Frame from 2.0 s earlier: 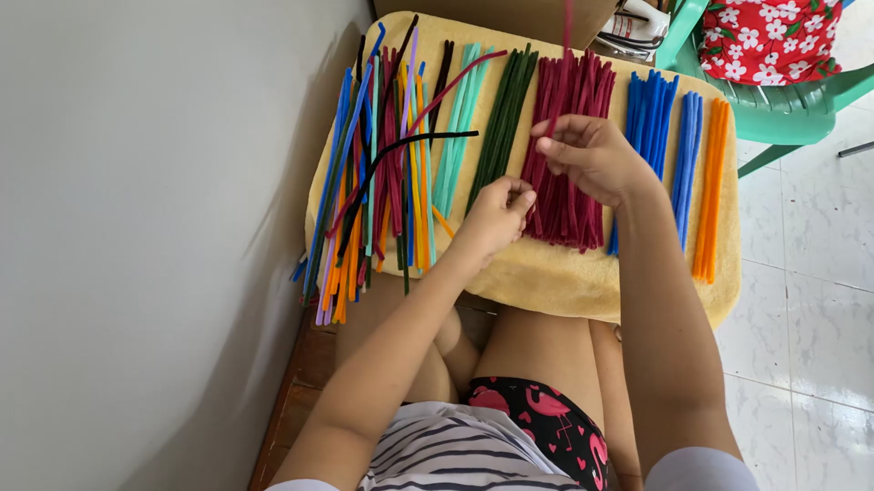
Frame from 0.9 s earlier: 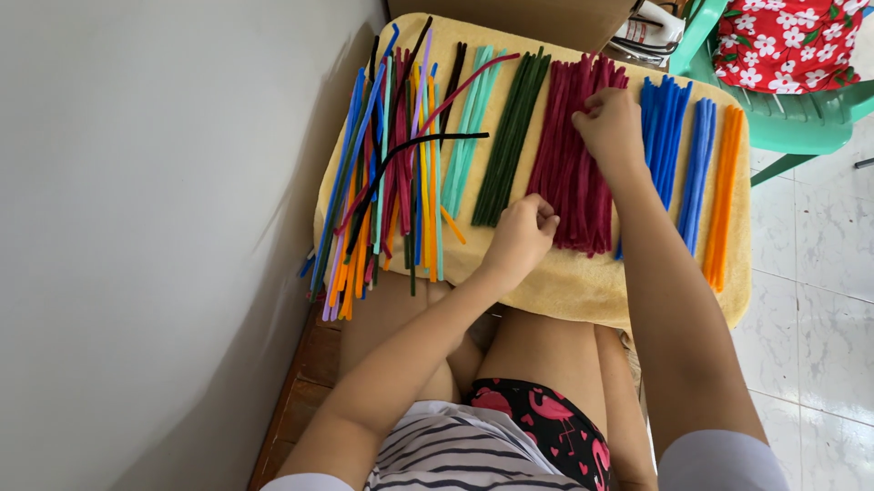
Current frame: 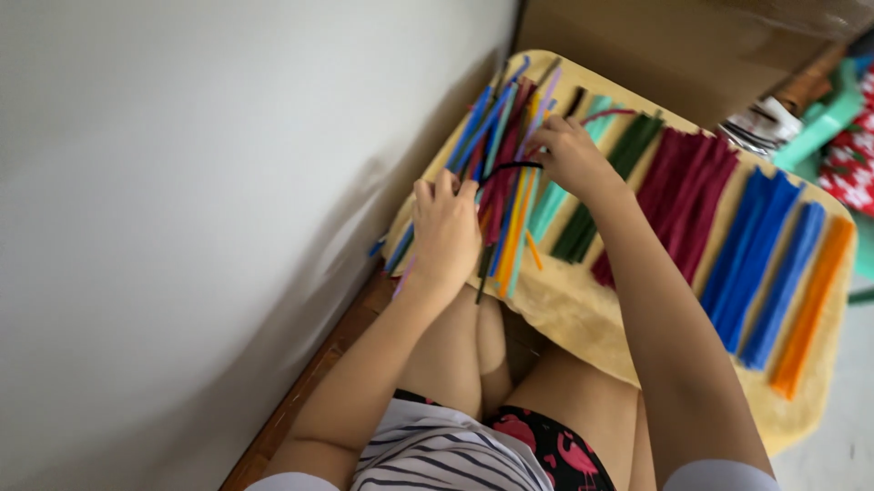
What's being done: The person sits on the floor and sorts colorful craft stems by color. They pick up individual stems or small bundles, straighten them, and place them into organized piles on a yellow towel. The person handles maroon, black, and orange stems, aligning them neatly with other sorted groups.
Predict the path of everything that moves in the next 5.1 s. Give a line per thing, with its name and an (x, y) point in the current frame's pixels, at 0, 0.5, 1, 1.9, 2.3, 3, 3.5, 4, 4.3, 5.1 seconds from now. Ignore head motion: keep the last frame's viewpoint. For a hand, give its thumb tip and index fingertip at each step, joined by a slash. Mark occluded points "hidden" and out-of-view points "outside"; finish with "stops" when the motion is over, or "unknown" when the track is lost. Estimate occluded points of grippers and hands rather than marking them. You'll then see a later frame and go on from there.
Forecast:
maroon craft stem: (526, 150) (497, 114) (350, 38) (285, 52) (245, 47) (238, 68) (192, 83) (146, 84) (135, 79) (127, 70)
left hand: (469, 210)/(472, 190) (457, 216)/(455, 207) (352, 195)/(361, 186) (294, 221)/(297, 205) (286, 221)/(283, 210) (255, 209)/(256, 206) (268, 173)/(284, 180) (257, 175)/(271, 179) (252, 169)/(263, 180) (255, 170)/(270, 187)
right hand: (540, 160)/(530, 150) (528, 93)/(526, 85) (372, 116)/(353, 106) (289, 198)/(273, 185) (270, 203)/(253, 182) (283, 204)/(265, 188) (303, 198)/(296, 215) (307, 201)/(302, 217) (300, 226)/(301, 212) (305, 219)/(297, 223)

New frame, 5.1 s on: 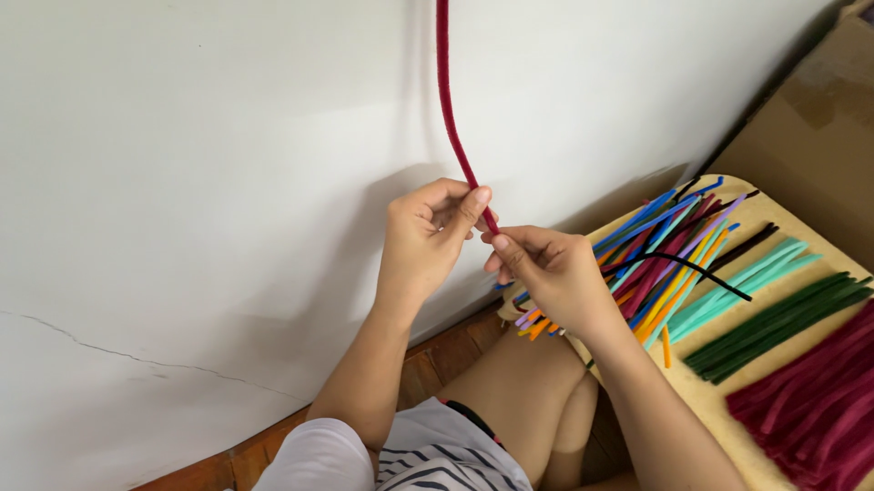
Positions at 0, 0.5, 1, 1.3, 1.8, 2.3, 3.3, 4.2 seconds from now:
maroon craft stem: (445, 98) (443, 101) (481, 111) (526, 119) (511, 122) (480, 114) (432, 86) (444, 87)
left hand: (486, 191)/(485, 207) (482, 189)/(484, 204) (493, 203)/(495, 210) (502, 221)/(502, 222) (505, 194)/(518, 175) (495, 188)/(504, 176) (441, 101)/(431, 34) (442, 107)/(431, 23)
right hand: (496, 241)/(483, 241) (499, 249)/(489, 251) (515, 213)/(509, 207) (510, 180)/(505, 174) (507, 200)/(497, 200) (504, 210)/(496, 211) (450, 150)/(444, 157) (449, 166)/(443, 172)

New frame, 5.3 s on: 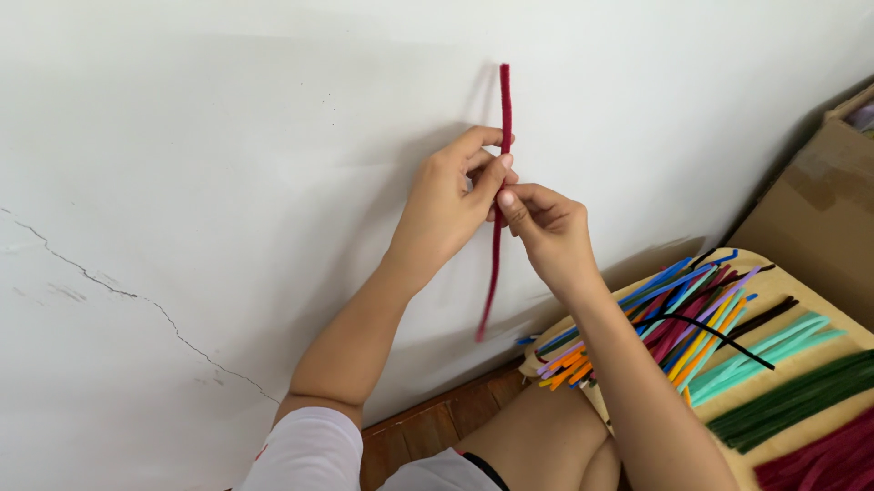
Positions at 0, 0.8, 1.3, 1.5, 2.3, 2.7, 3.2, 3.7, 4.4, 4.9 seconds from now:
maroon craft stem: (498, 205) (506, 217) (503, 222) (504, 223) (507, 225) (514, 231) (524, 223) (539, 201) (608, 260) (662, 312)
left hand: (509, 157)/(509, 147) (505, 128)/(504, 128) (500, 118)/(500, 124) (499, 121)/(500, 122) (500, 175)/(499, 153) (507, 176)/(508, 157) (527, 165)/(526, 151) (535, 156)/(530, 158) (613, 250)/(615, 244) (672, 296)/(670, 293)
right hand: (504, 195)/(491, 199) (504, 206)/(493, 216) (502, 213)/(492, 223) (502, 216)/(493, 223) (506, 217)/(499, 217) (512, 216)/(507, 215) (523, 212)/(519, 215) (565, 221)/(537, 229) (600, 333)/(591, 321) (652, 407)/(661, 399)

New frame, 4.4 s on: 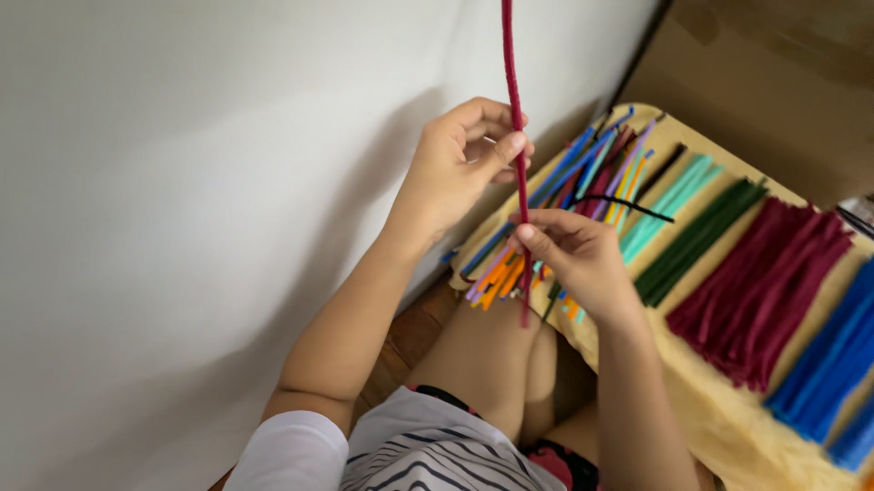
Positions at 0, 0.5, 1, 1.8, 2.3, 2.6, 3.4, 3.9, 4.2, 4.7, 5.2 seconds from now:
maroon craft stem: (519, 150) (578, 190) (642, 204) outside (833, 309) hidden hidden hidden hidden hidden hidden
bunch of three maroon craft stems: hidden hidden hidden hidden hidden hidden (594, 236) (594, 236) (594, 236) (588, 235) (621, 253)
left hand: (521, 137)/(523, 130) (585, 172)/(583, 169) (652, 193)/(647, 192) (761, 299)/(755, 294) (710, 300)/(704, 297) (711, 305)/(705, 301) (577, 230)/(578, 218) (569, 245)/(563, 232) (570, 250)/(562, 233) (559, 247)/(556, 233) (564, 232)/(562, 219)
right hand: (526, 228)/(515, 219) (583, 281)/(589, 271) (630, 324)/(630, 309) (865, 311)/(863, 314) (827, 294)/(847, 290) (839, 302)/(855, 300) (626, 289)/(629, 283) (578, 265)/(589, 268) (570, 277)/(588, 270) (577, 273)/(593, 273) (610, 295)/(621, 289)

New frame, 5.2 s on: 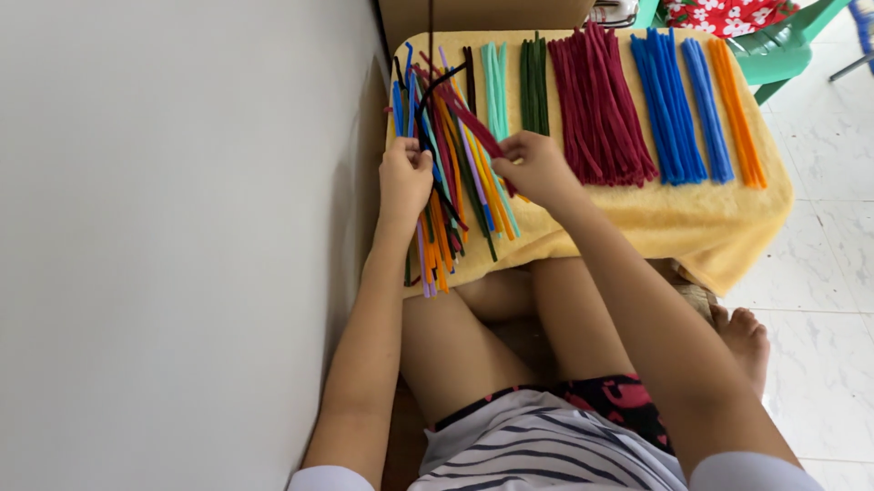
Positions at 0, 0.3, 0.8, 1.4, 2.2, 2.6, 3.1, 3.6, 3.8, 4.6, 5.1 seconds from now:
bunch of three maroon craft stems: (477, 128) (500, 108) (539, 25) (510, 54) (576, 21) (495, 75) (507, 85) (474, 84) (495, 79) (481, 28) outside
left hand: (426, 149)/(417, 141) (440, 156)/(424, 144) (457, 162)/(436, 148) (492, 121)/(480, 117) (476, 117)/(469, 108) (518, 126)/(517, 128) (516, 142)/(513, 140) (493, 135)/(493, 123) (508, 128)/(508, 117) (499, 57)/(496, 48) (468, 28)/(461, 14)
right hand: (494, 165)/(497, 156) (528, 149)/(524, 140) (555, 54)/(549, 43) (533, 107)/(523, 96) (567, 122)/(559, 113) (528, 149)/(520, 154) (522, 165)/(518, 173) (515, 171)/(499, 169) (514, 146)/(507, 149) (507, 81)/(501, 90) (480, 83)/(472, 91)

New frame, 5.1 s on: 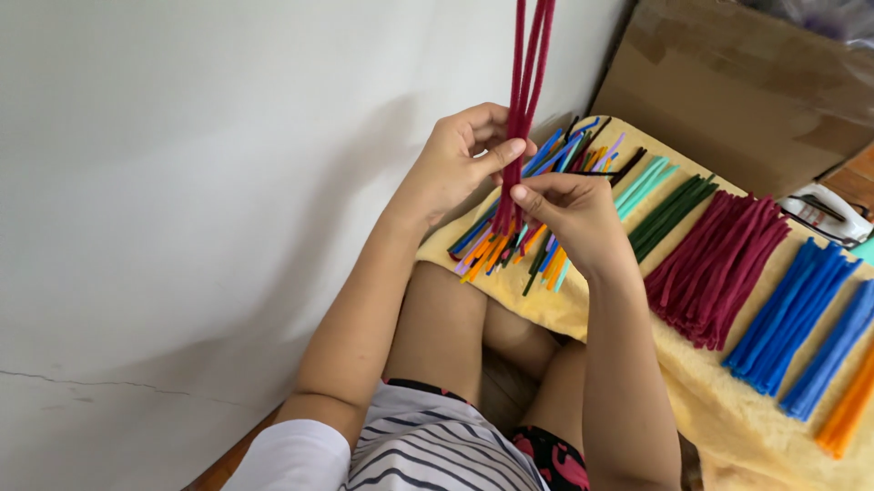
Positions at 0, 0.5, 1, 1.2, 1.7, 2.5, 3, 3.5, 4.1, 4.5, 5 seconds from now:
bunch of three maroon craft stems: (520, 112) (451, 24) (379, 15) (361, 8) (363, 8) (367, 6) (355, 15) (350, 21) (352, 27) (355, 34) (347, 33)
left hand: (522, 144)/(528, 131) (456, 41)/(455, 27) (405, 52)/(405, 28) (389, 38)/(397, 30) (391, 42)/(397, 33) (376, 70)/(372, 16) (384, 47)/(382, 45) (380, 36)/(367, 38) (387, 49)/(371, 59) (367, 29)/(371, 14) (366, 23)/(357, 5)
right hand: (517, 191)/(512, 194) (439, 129)/(430, 124) (398, 127)/(388, 132) (401, 123)/(390, 146) (397, 114)/(378, 128) (393, 114)/(377, 126) (390, 123)/(377, 138) (383, 133)/(376, 149) (383, 141)/(375, 158) (389, 148)/(378, 164) (386, 157)/(379, 171)

